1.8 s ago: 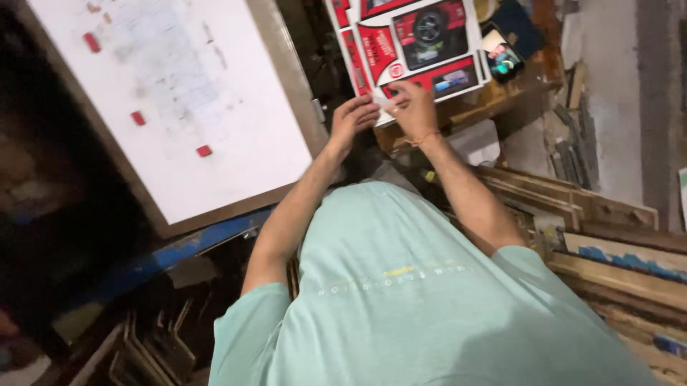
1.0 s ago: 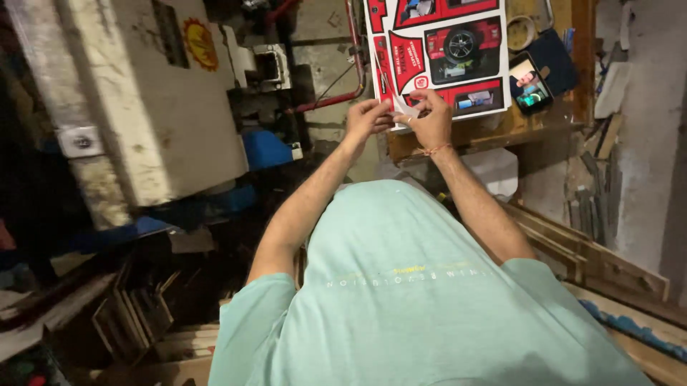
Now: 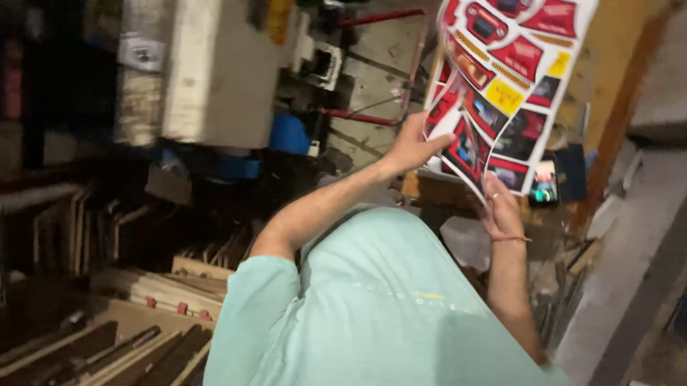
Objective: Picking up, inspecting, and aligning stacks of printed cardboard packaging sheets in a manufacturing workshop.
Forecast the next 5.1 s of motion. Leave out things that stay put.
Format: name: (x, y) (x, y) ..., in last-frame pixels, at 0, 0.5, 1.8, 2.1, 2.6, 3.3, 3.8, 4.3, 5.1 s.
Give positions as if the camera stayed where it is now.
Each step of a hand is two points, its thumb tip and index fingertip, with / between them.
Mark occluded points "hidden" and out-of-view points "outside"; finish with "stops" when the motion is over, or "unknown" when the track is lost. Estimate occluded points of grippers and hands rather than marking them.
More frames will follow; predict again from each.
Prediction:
red toy-car printed sheet: (470, 91) (276, 11) hidden hidden hidden hidden hidden hidden hidden
red toy-car printed sheet: (531, 91) (531, 91) (484, 106) (478, 93) (433, 62) (288, 7) (172, 19) stops
red toy-car printed sheet: hidden hidden hidden hidden (518, 80) (518, 80) (490, 92) (455, 102) (450, 102)
left hand: (449, 136)/(448, 126) (235, 61)/(227, 58) (423, 176)/(430, 153) (455, 135)/(447, 109) (327, 94)/(331, 77) (218, 53)/(210, 56) (154, 99)/(148, 95) (396, 149)/(394, 147) (404, 136)/(398, 140)
right hand: (486, 179)/(486, 169) (320, 64)/(325, 48) (430, 142)/(441, 145) (493, 155)/(505, 149) (441, 101)/(449, 73) (308, 30)/(310, 7) (385, 136)/(419, 100) (413, 172)/(449, 142) (438, 157)/(438, 147)

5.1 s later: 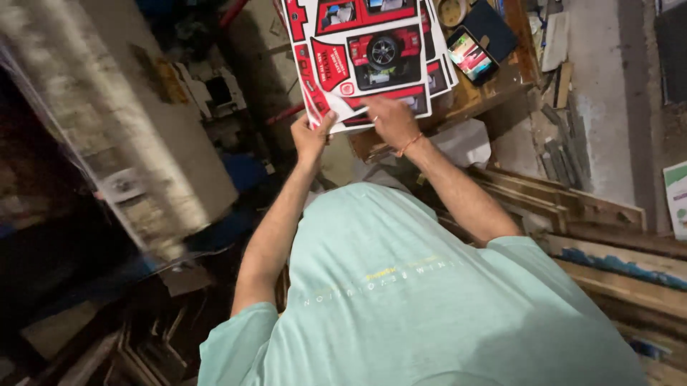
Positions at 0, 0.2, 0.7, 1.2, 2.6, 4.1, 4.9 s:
red toy-car printed sheet: (360, 43) (416, 19) (404, 18) (342, 10) (338, 35) (310, 11) (310, 11)
left hand: (331, 112)/(329, 118) (325, 111)/(331, 121) (302, 141)/(274, 116) (75, 247)/outside (171, 193)/(116, 178) (132, 199)/(66, 183) (150, 186)/(88, 172)
right hand: (371, 110)/(365, 101) (452, 34)/(448, 33) (370, 118)/(364, 106) (330, 127)/(326, 117) (341, 118)/(337, 80) (314, 117)/(307, 83) (320, 102)/(314, 63)

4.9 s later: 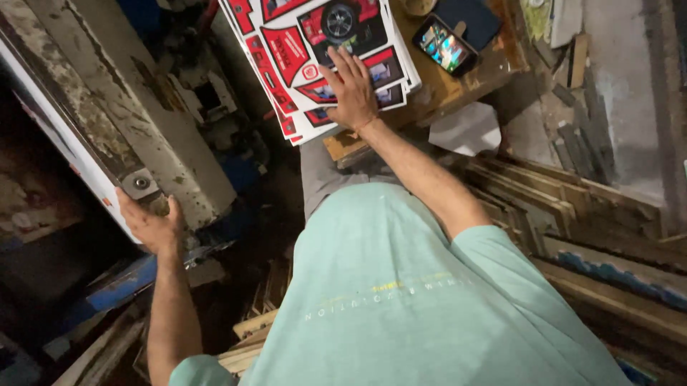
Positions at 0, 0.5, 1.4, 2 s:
left hand: (173, 199)/(116, 190) (172, 199)/(113, 188) (161, 192)/(101, 180) (154, 198)/(90, 188)
right hand: (330, 105)/(321, 66) (333, 106)/(323, 68) (327, 105)/(320, 70) (316, 106)/(311, 76)

